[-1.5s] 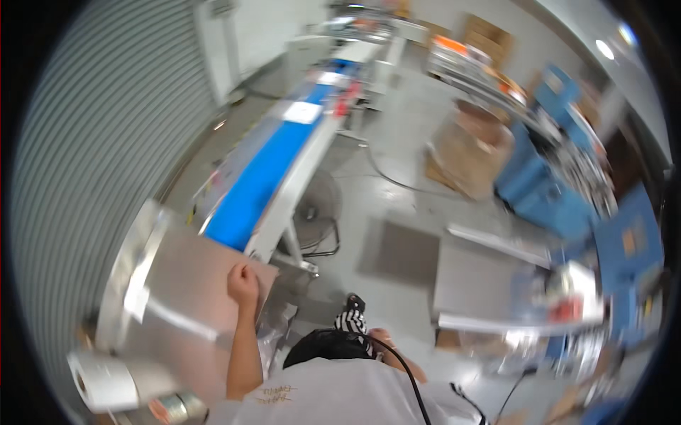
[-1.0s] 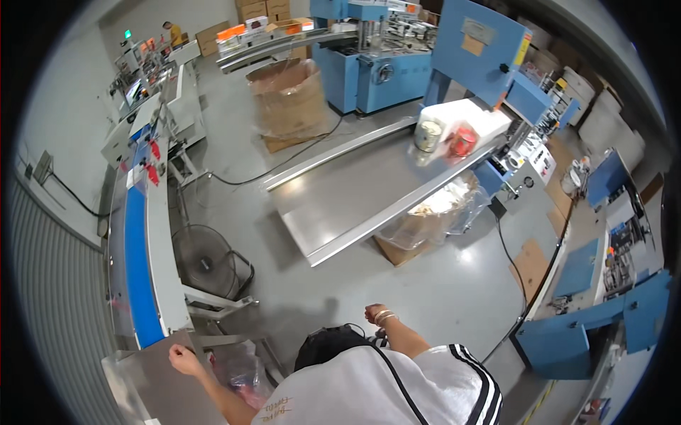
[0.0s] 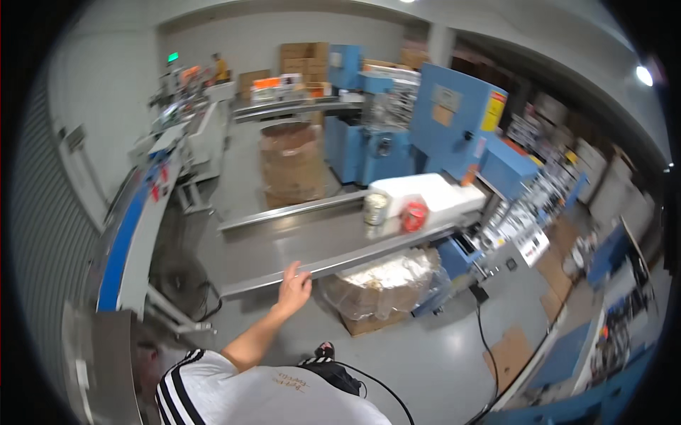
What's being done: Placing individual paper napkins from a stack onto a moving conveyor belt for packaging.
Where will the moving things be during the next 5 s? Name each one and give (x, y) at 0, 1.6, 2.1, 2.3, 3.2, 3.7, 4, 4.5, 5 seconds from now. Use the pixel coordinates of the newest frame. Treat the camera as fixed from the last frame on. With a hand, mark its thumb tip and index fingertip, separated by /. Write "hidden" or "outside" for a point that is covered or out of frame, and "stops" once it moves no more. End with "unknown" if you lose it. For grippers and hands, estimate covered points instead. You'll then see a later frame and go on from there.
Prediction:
left hand: (309, 283)/(309, 276) (351, 233)/(343, 242) (365, 242)/(358, 247) (357, 237)/(351, 245) (341, 227)/(334, 239) (344, 227)/(338, 238) (348, 227)/(340, 237) (348, 226)/(344, 236) (343, 182)/(352, 150)
right hand: (367, 367)/(364, 371) (365, 247)/(370, 251) (368, 242)/(373, 245) (368, 240)/(375, 248) (364, 241)/(368, 246) (365, 240)/(369, 243) stops

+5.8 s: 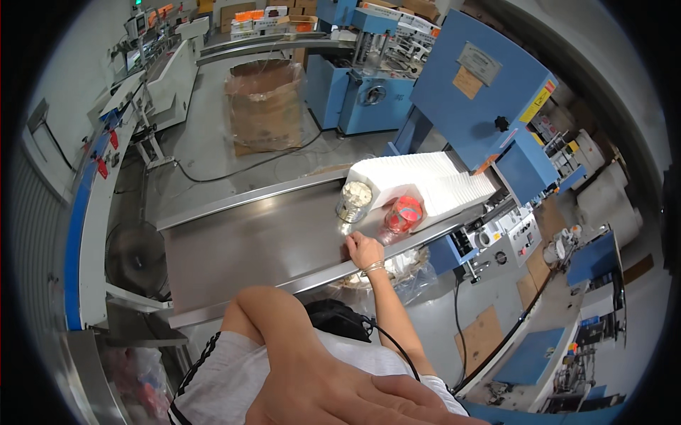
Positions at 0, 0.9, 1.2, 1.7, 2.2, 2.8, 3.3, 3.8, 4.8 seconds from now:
left hand: outside outside outside/(497, 422) outside/(450, 413) (446, 405)/(511, 332) (410, 422)/(498, 348) outside/(487, 399) (320, 217)/(310, 190) (296, 216)/(299, 216)

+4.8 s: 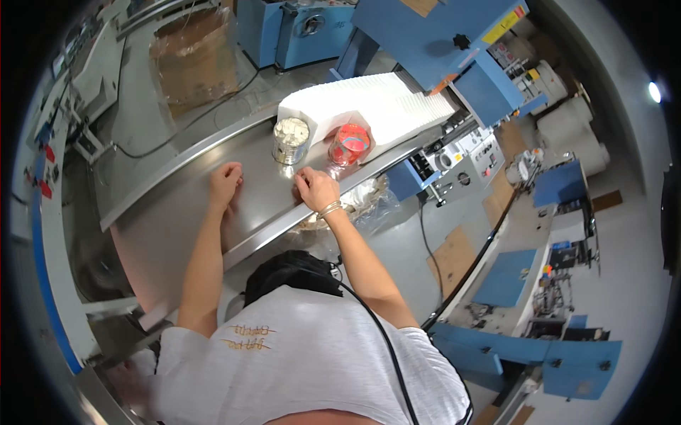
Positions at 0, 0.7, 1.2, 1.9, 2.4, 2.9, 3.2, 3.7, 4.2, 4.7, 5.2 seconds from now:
left hand: (238, 167)/(241, 166) (250, 170)/(251, 168) (251, 171)/(250, 168) (251, 171)/(251, 170) (251, 170)/(250, 170) (251, 171)/(251, 169) (253, 171)/(252, 170) (246, 172)/(245, 171) (256, 171)/(257, 170) stops
right hand: (299, 179)/(303, 178) (327, 170)/(343, 167) (328, 173)/(342, 168) (325, 168)/(328, 171) (326, 167)/(330, 167) (357, 156)/(371, 151) (360, 157)/(378, 151) (321, 160)/(328, 162) (322, 166)/(334, 142) (326, 162)/(334, 150) unknown

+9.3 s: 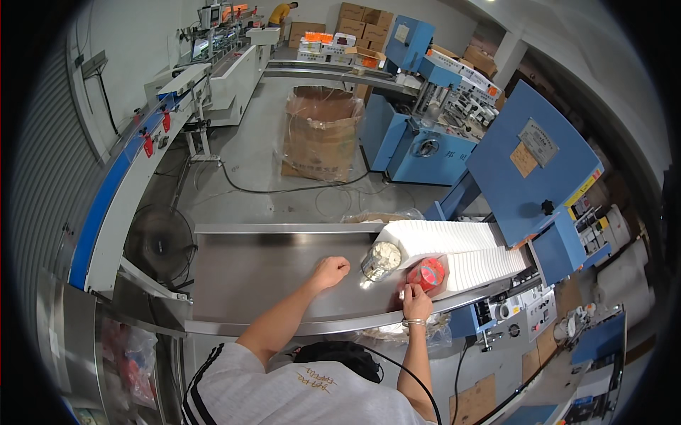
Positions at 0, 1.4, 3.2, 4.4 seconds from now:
right hand: (408, 285)/(409, 288) (408, 287)/(410, 289) (407, 285)/(408, 287) outside

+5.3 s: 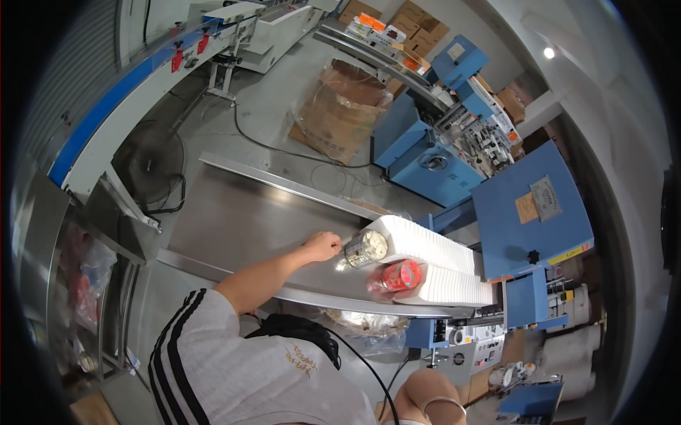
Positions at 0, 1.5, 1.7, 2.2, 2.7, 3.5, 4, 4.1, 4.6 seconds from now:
right hand: outside (389, 421)/(344, 398) outside outside outside outside outside outside outside

